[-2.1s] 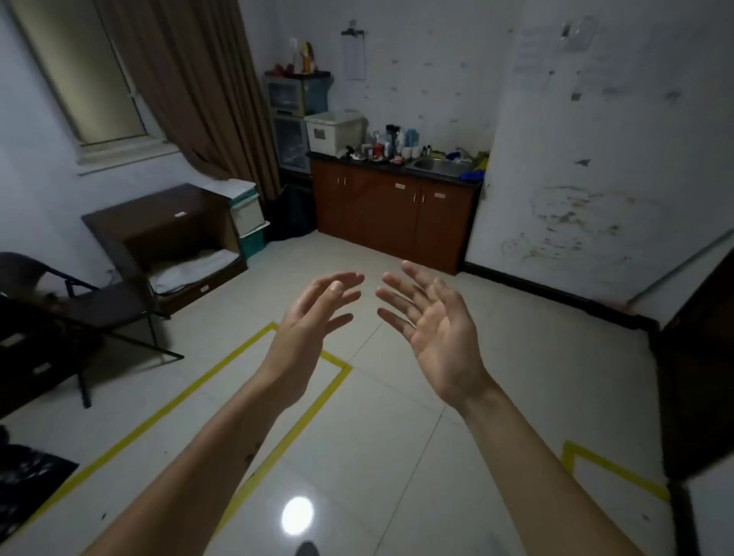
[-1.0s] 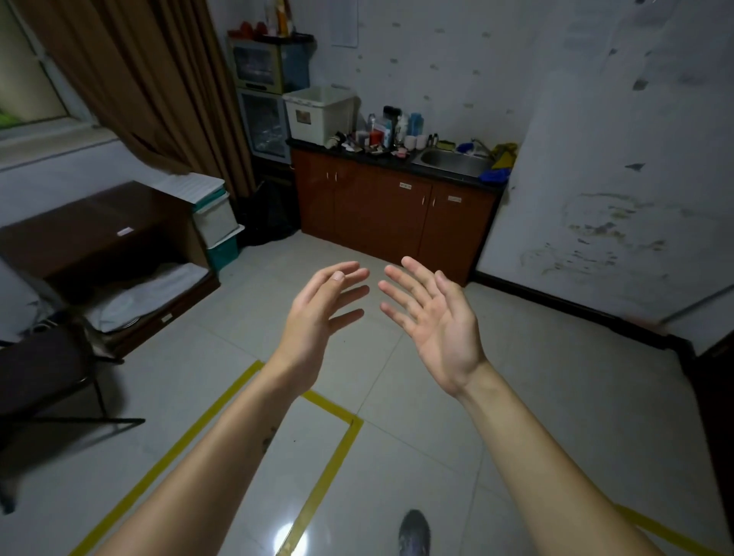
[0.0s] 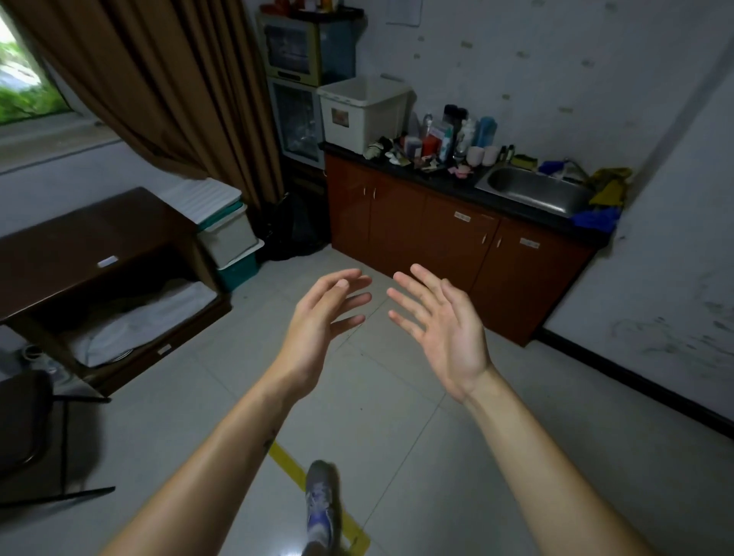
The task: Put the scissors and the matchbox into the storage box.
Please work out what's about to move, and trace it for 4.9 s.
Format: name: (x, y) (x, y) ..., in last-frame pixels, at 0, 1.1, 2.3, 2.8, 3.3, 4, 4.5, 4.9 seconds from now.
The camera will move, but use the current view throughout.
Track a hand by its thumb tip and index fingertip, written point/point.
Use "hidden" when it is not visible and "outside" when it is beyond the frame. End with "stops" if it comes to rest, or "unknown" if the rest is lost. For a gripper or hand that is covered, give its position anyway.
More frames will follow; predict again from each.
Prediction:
red-orange matchbox: hidden hidden hidden (415, 161) (415, 161) (415, 161) (412, 159) (410, 146)
left hand: (346, 281)/(363, 275) (347, 124)/(356, 124) (383, 99)/(389, 98) (392, 103)/(397, 102) (404, 121)/(407, 122) (413, 136)/(415, 138) (404, 139)/(406, 141) (407, 134)/(408, 139)
right hand: (441, 282)/(410, 268) (389, 121)/(380, 124) (403, 96)/(401, 100) (410, 108)/(410, 108) (421, 129)/(422, 128) (419, 147)/(421, 147) (414, 158)/(417, 157) (407, 147)/(411, 143)

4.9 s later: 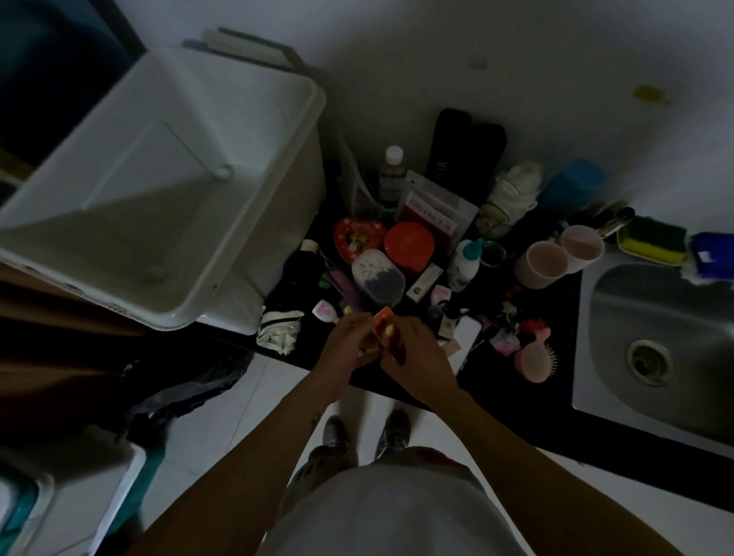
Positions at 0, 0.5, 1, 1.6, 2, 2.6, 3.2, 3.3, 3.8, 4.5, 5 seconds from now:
red-orange matchbox: (385, 328) (378, 343) (393, 349) (398, 346) (417, 342) (419, 335) (382, 334) (374, 335) (364, 335) (343, 280) (273, 181)
black-handled scissors: (416, 357) (416, 357) (416, 357) (416, 357) (416, 357) (416, 357) (416, 357) (416, 357) (413, 351) (414, 277) (310, 176)
small key bunch with pale tag: (446, 324) (446, 324) (446, 324) (450, 325) (453, 326) (429, 312) (399, 325) (390, 325) (381, 324) (361, 272) (279, 173)
left hand: (373, 320)/(376, 320) (369, 334)/(363, 326) (385, 344)/(375, 332) (390, 342)/(376, 326) (423, 329)/(420, 323) (425, 310)/(438, 310) (393, 322)/(383, 312) (384, 323)/(375, 316) (373, 323)/(366, 318) (352, 265)/(344, 260) (266, 162)/(265, 157)
right hand: (385, 357)/(386, 323) (433, 363)/(428, 347) (443, 371)/(437, 351) (448, 335)/(447, 309) (465, 316)/(454, 315) (441, 311)/(437, 312) (445, 337)/(432, 324) (436, 348)/(418, 332) (425, 352)/(416, 340) (427, 297)/(424, 294) (326, 195)/(319, 212)

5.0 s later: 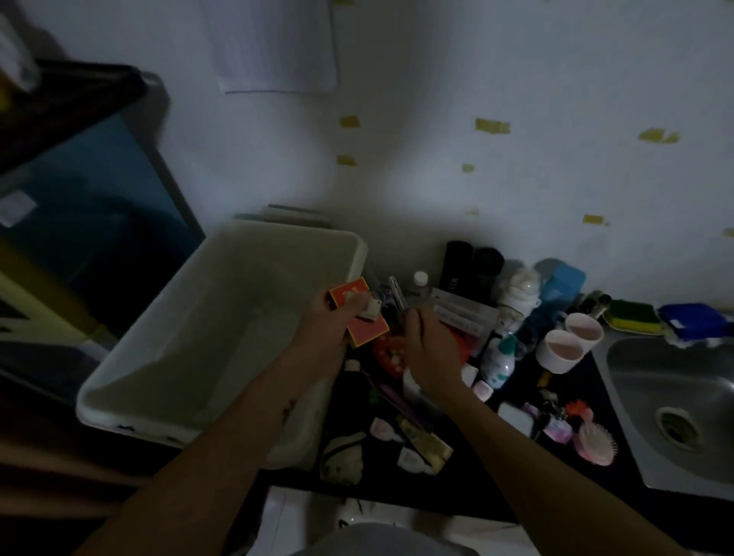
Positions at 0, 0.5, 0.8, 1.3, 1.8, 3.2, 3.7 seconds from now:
red-orange matchbox: (359, 312) (234, 296) (238, 293) (237, 295) (247, 304) (249, 310) (254, 307)
black-handled scissors: (400, 304) (277, 282) (273, 273) (274, 305) (284, 323) (284, 335) (282, 328)
small key bunch with pale tag: (374, 305) (277, 292) (275, 290) (271, 302) (281, 319) (279, 336) hidden
left hand: (363, 298)/(359, 294) (268, 284)/(263, 280) (259, 283)/(256, 282) (262, 294)/(256, 296) (276, 314)/(268, 310) (279, 326)/(265, 321) (273, 313)/(267, 313)
right hand: (412, 316)/(406, 331) (314, 289)/(311, 292) (292, 290)/(297, 283) (285, 312)/(296, 312) (294, 351)/(307, 340) (297, 354)/(305, 343) (285, 350)/(290, 344)

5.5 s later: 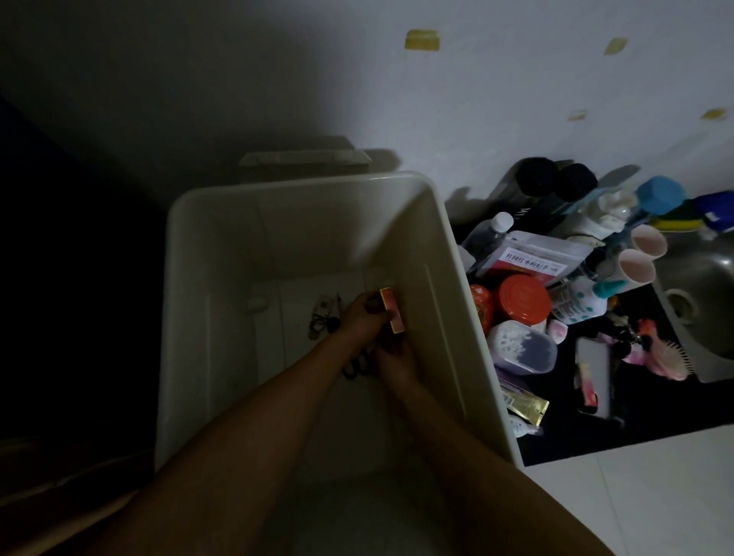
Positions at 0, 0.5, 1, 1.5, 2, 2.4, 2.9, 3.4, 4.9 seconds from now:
black-handled scissors: (353, 353) (351, 352) (348, 341) (349, 336) (354, 345) (354, 345) (356, 347) (348, 331) (365, 322)
small key bunch with pale tag: (325, 319) (327, 320) (330, 321) (330, 323) (345, 298) (380, 267) (378, 280) stops
left hand: (392, 315)/(391, 300) (350, 310)/(355, 300) (324, 331)/(332, 318) (327, 327)/(325, 328) (333, 292)/(340, 288) (372, 271)/(376, 258) (344, 326)/(353, 312) (341, 320)/(338, 299) (359, 347)/(365, 328)
right hand: (375, 346)/(381, 336) (353, 360)/(347, 355) (353, 362)/(350, 339) (354, 362)/(362, 334) (355, 367)/(370, 328) (358, 369)/(370, 334) (362, 368)/(368, 335) (371, 378)/(374, 336) (371, 374)/(370, 340)

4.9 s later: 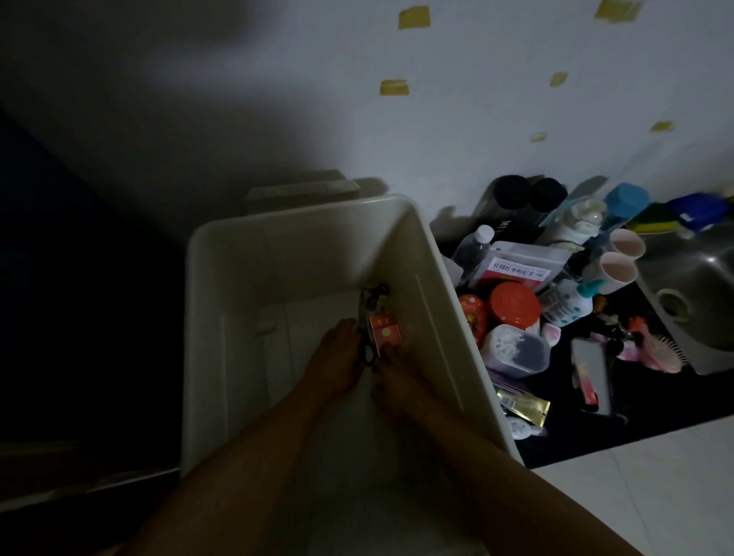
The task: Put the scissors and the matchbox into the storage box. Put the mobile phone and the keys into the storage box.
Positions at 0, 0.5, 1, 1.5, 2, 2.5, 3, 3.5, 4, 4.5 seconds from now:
white mobile phone: (591, 376) (591, 376) (591, 376) (591, 376) (591, 376) (591, 376) (591, 376) (592, 373) (584, 373) (585, 360)
small pink tube: (586, 385) (586, 385) hidden hidden hidden (583, 379) (584, 378) (626, 376) (620, 352) (634, 341)
left hand: (362, 357)/(367, 340) (370, 348)/(369, 310) (425, 270)/(437, 239) (576, 324)/(585, 296) (589, 367)/(588, 351) (597, 396)/(597, 384) (587, 396)/(583, 384) (629, 416)/(596, 391) (616, 409)/(588, 386) (615, 394)/(591, 376)
right hand: (374, 383)/(372, 351) (366, 362)/(365, 310) (467, 299)/(459, 257) (593, 356)/(585, 320) (610, 382)/(597, 359) (600, 382)/(605, 394) (590, 382)/(601, 398) (631, 384)/(632, 387) (617, 352)/(622, 363) (633, 340)/(623, 351)

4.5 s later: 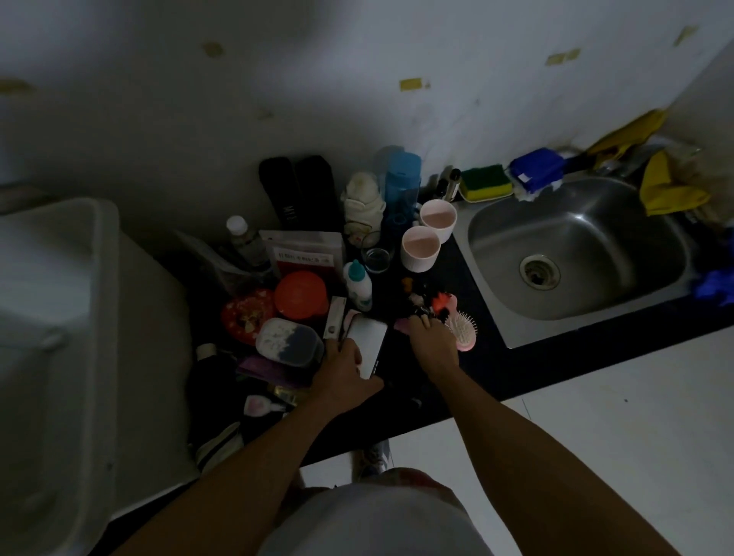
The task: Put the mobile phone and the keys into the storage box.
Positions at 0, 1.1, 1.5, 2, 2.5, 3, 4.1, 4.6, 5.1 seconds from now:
white mobile phone: (364, 347) (310, 310) (226, 273) (31, 221) outside (64, 332) (108, 332) (125, 330) (130, 330)
key bunch with red charm: (429, 305) (375, 295) (298, 266) (153, 223) outside (27, 305) (85, 296) (114, 287) (138, 291)
small pink tube: (424, 321) (405, 289) (299, 263) (71, 208) outside outside (36, 290) (65, 285) (110, 304)
left hand: (378, 382)/(354, 366) (320, 352)/(292, 337) (232, 323)/(197, 309) (23, 282)/outside outside (63, 355)/(41, 348) (104, 344)/(92, 315) (111, 350)/(101, 322) (117, 351)/(112, 322)
right hand: (406, 322)/(402, 335) (390, 292)/(379, 296) (304, 259)/(292, 274) (121, 216)/(122, 240) outside outside (56, 293)/(49, 316) (80, 282)/(78, 297) (105, 296)/(122, 298)

